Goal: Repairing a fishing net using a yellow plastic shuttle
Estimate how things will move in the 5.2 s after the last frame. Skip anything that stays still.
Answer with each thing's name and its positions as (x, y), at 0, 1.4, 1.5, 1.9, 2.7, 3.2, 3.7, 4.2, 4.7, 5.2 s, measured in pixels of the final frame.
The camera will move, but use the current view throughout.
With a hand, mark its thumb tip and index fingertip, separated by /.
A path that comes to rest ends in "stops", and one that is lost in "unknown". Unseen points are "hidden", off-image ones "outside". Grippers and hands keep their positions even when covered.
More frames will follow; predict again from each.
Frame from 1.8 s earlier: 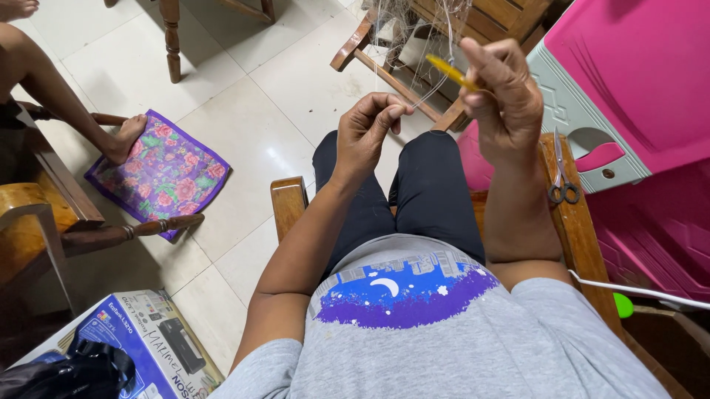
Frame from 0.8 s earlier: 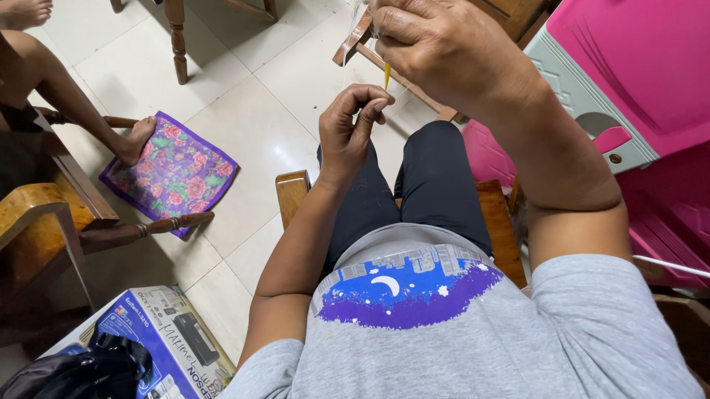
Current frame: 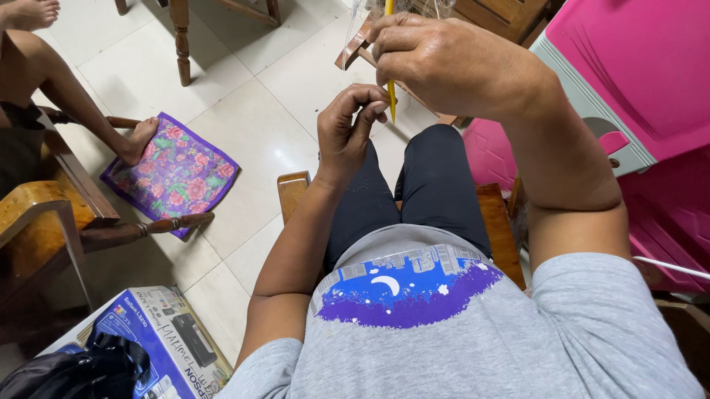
yellow plastic netting shuttle: (390, 61) (424, 151) (425, 147) (384, 246) (398, 104) (395, 95) (417, 97) (399, 159) (423, 155) (404, 185)
clear nylon fishing net: (405, 9) (410, 30) (411, 32) (403, 23) (407, 13) (406, 17) (408, 17) (406, 19) (408, 24) (408, 27)
left hand: (382, 102)/(383, 103) (385, 106)/(386, 106) (383, 104)/(386, 104) (384, 102)/(390, 100) (372, 94)/(376, 95) (378, 103)/(380, 101) (395, 108)/(398, 101) (400, 103)/(402, 100) (388, 101)/(391, 101) (386, 104)/(391, 106)
right hand: (386, 71)/(383, 82) (433, 140)/(424, 137) (433, 136)/(424, 134) (383, 238)/(359, 249) (410, 99)/(397, 96) (403, 88)/(396, 90) (393, 100)/(395, 91) (394, 202)/(395, 206) (396, 152)/(390, 138) (385, 171)/(379, 174)

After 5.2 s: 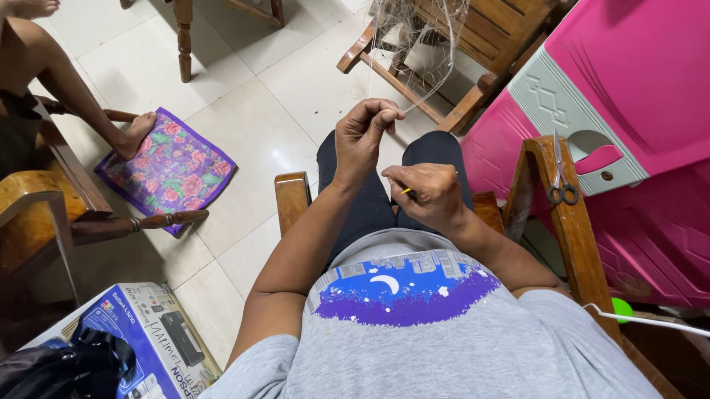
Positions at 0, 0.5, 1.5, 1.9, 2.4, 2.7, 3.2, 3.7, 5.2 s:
yellow plastic netting shuttle: (407, 191) (409, 179) (432, 95) (417, 110) (440, 153) (428, 157) (465, 167) (426, 177) (430, 175)
left hand: (393, 110)/(397, 113) (395, 117)/(397, 119) (388, 113)/(390, 112) (394, 118)/(398, 118) (404, 123)/(406, 123) (397, 117)/(399, 103) (406, 112)/(397, 105) (406, 121)/(407, 121) (410, 124)/(411, 126)
right hand: (389, 176)/(383, 179) (409, 182)/(387, 157) (414, 112)/(411, 108) (399, 132)/(392, 136) (439, 153)/(435, 146) (403, 157)/(398, 156) (425, 151)/(421, 148) (420, 183)/(395, 162) (418, 220)/(415, 212)

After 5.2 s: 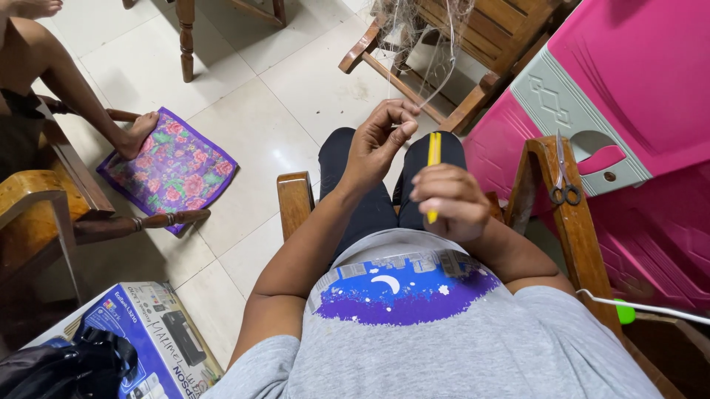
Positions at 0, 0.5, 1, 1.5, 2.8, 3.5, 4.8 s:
yellow plastic netting shuttle: (434, 175) (517, 180) (554, 184) (427, 153) (436, 143) (463, 121) (483, 167)
clear nylon fishing net: (422, 35) (419, 36) (416, 35) (389, 66) hidden hidden (439, 15)
left hand: (413, 124)/(414, 126) (414, 119)/(410, 101) (410, 98)/(409, 96) (374, 105)/(377, 85) (357, 193)/(354, 182) (372, 140)/(363, 138) (404, 109)/(390, 109)
right hand: (422, 220)/(418, 212) (541, 198)/(567, 200) (608, 216)/(617, 205) (424, 155)/(434, 153) (432, 144)/(439, 142) (463, 122)/(467, 124) (429, 156)/(487, 122)

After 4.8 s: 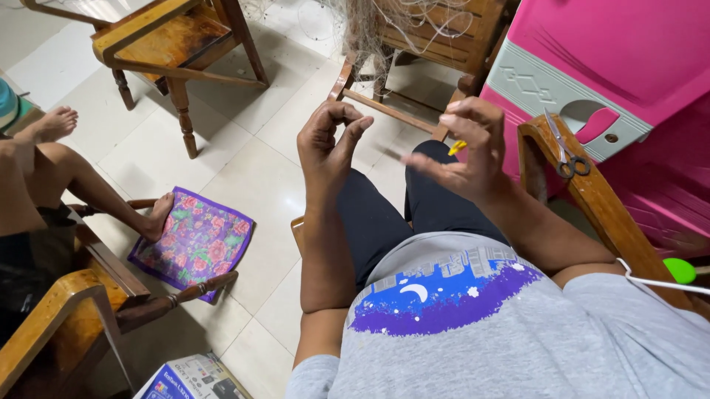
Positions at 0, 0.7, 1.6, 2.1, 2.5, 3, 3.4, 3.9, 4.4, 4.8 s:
yellow plastic netting shuttle: (457, 147) (460, 108) (448, 117) (444, 126) (442, 127) (454, 119) (455, 122) (442, 134) (425, 130) (433, 120)
clear nylon fishing net: (377, 31) (380, 33) (366, 53) (366, 51) (362, 53) (368, 49) (370, 50) (368, 52) (361, 55) (364, 56)
left hand: (372, 117)/(360, 121) (385, 131)/(375, 132) (411, 153)/(391, 98) (416, 130)/(414, 120) (404, 123)/(405, 120) (399, 115)/(402, 110) (398, 117)/(402, 118) (397, 117)/(400, 116) (398, 116)/(403, 116) (405, 118)/(406, 119)
right hand: (407, 153)/(446, 107) (420, 106)/(430, 109) (410, 119)/(417, 119) (412, 119)/(419, 120) (434, 102)/(412, 100) (425, 140)/(426, 122) (417, 133)/(423, 129) (409, 145)/(409, 140) (418, 133)/(416, 124) (418, 141)/(420, 134)

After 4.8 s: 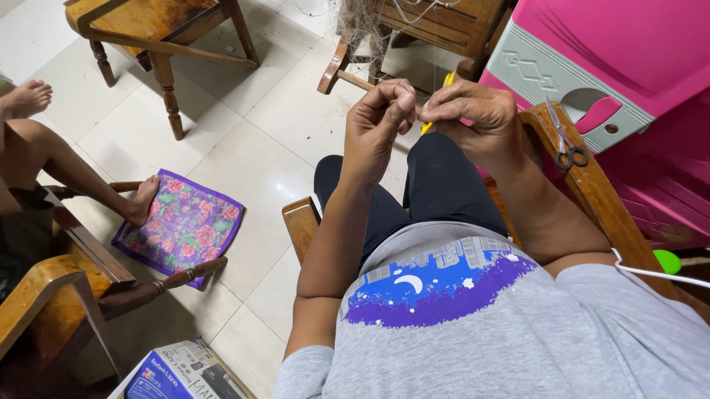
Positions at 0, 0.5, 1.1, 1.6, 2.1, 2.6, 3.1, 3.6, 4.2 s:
yellow plastic netting shuttle: (438, 103) (442, 111) (455, 111) (397, 165) (406, 165) (380, 192) (367, 207) stops
clear nylon fishing net: (366, 29) (372, 26) (367, 41) (367, 62) (388, 53) (385, 50) (390, 38) stops
left hand: (409, 100)/(410, 102) (406, 96)/(411, 96) (328, 101)/(329, 106) (312, 135)/(315, 132) (309, 139)/(311, 135) (331, 145)/(319, 126) (312, 140)/(306, 133) (313, 139)/(302, 130) (322, 140)/(310, 124)
right hand: (422, 125)/(424, 118) (434, 115)/(440, 108) (447, 117)/(455, 116) (371, 169)/(354, 158) (379, 169)/(360, 160) (357, 200)/(335, 189) (344, 215)/(316, 192) stops

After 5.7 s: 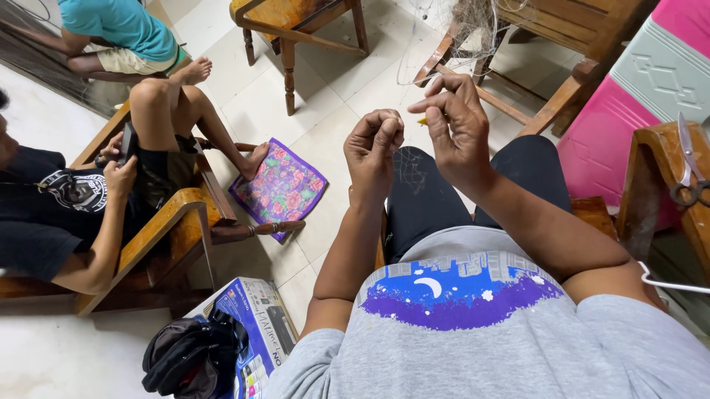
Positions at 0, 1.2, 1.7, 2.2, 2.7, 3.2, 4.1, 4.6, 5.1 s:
yellow plastic netting shuttle: (426, 121) (420, 192) (444, 214) (447, 171) (468, 181) (464, 190) (487, 168) (447, 192) (451, 193)
clear nylon fishing net: (475, 29) (480, 29) (465, 42) (463, 45) (466, 52) stops
left hand: (393, 121)/(397, 122) (403, 112)/(405, 113) (399, 115)/(402, 117) (400, 114)/(403, 117) (414, 128)/(418, 126) (418, 136)/(420, 128) (425, 137)/(414, 120) (436, 147)/(426, 136) (422, 147)/(416, 148)
right hand: (431, 107)/(407, 109) (417, 232)/(414, 236) (437, 268)/(434, 273) (425, 176)/(431, 182) (444, 172)/(430, 167) (447, 182)/(433, 178) (454, 162)/(441, 159) (423, 186)/(408, 180) (427, 196)/(412, 177)

